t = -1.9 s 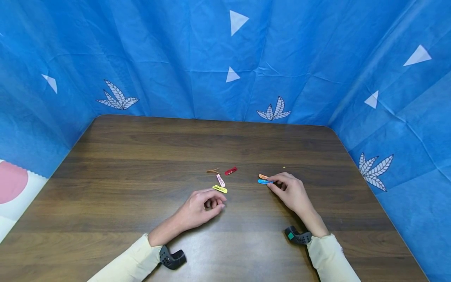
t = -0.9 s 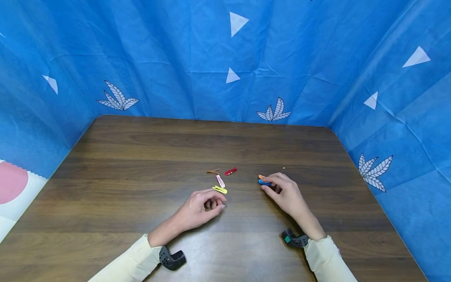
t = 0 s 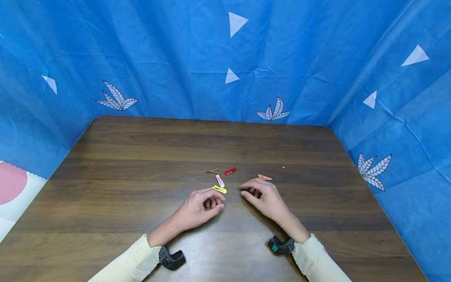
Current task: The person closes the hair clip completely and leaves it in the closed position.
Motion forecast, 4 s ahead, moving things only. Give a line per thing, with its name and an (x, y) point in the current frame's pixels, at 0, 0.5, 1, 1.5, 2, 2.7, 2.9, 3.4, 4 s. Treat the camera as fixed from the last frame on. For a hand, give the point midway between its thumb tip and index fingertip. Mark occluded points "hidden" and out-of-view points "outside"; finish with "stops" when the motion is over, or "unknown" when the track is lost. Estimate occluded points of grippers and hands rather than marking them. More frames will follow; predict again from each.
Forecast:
yellow hair clip: (220, 190) (220, 190) (220, 190) (220, 190) (220, 191) (228, 189) (231, 190) (232, 198) (230, 203)
right hand: (241, 192) (230, 193) (223, 193) (222, 194) (224, 193) (235, 191) (238, 193) (239, 200) (236, 205)

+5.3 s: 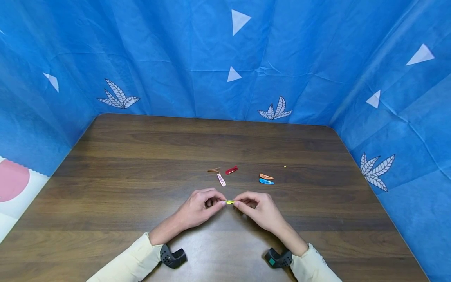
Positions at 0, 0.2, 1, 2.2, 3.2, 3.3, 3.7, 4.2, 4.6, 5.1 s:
yellow hair clip: (230, 202) (230, 202) (230, 204) (230, 202) (230, 201) (230, 202) (231, 201) (231, 202) (233, 202) (244, 197)
right hand: (233, 206) (233, 206) (233, 207) (233, 206) (233, 205) (233, 205) (233, 203) (234, 205) (236, 206) (247, 200)

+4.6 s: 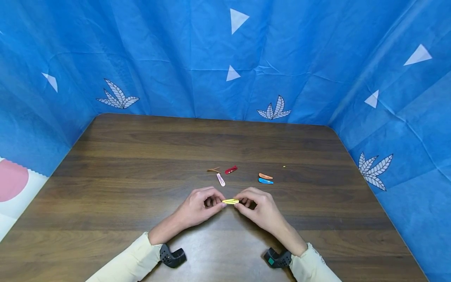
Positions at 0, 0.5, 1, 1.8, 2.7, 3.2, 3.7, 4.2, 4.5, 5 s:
yellow hair clip: (230, 201) (242, 196) (255, 189) (266, 186) stops
right hand: (234, 205) (245, 199) (260, 193) (271, 190) (271, 189) (257, 189) (237, 188) (224, 185) (220, 184) (219, 184)

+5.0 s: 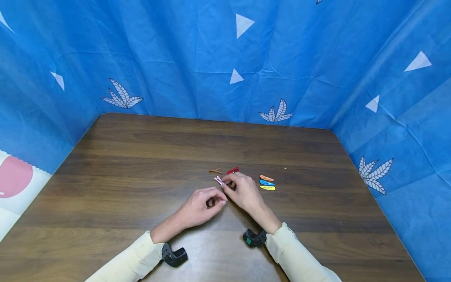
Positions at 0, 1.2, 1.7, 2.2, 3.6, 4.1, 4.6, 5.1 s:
pink hair clip: (220, 182) (231, 186) (234, 193) (233, 199) (232, 203) stops
right hand: (221, 185) (237, 189) (240, 195) (239, 202) (234, 205) stops

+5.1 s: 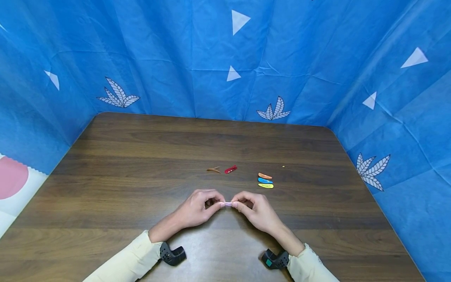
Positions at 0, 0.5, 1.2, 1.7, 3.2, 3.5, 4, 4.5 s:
pink hair clip: (228, 204) (229, 202) (228, 201) (228, 200) (230, 201) (230, 202) (234, 200) (246, 196)
right hand: (231, 206) (231, 205) (232, 204) (232, 204) (232, 205) (232, 205) (237, 203) (248, 199)

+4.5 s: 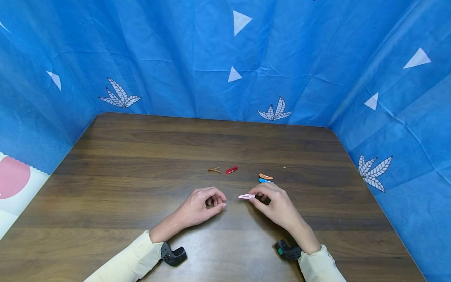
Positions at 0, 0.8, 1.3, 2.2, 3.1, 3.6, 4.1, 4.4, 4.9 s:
pink hair clip: (247, 197) (264, 191) (267, 191) (267, 190) hidden hidden hidden hidden hidden
right hand: (249, 200) (267, 194) (271, 194) (272, 194) (257, 183) (243, 173) (234, 171) (233, 174) (233, 176)

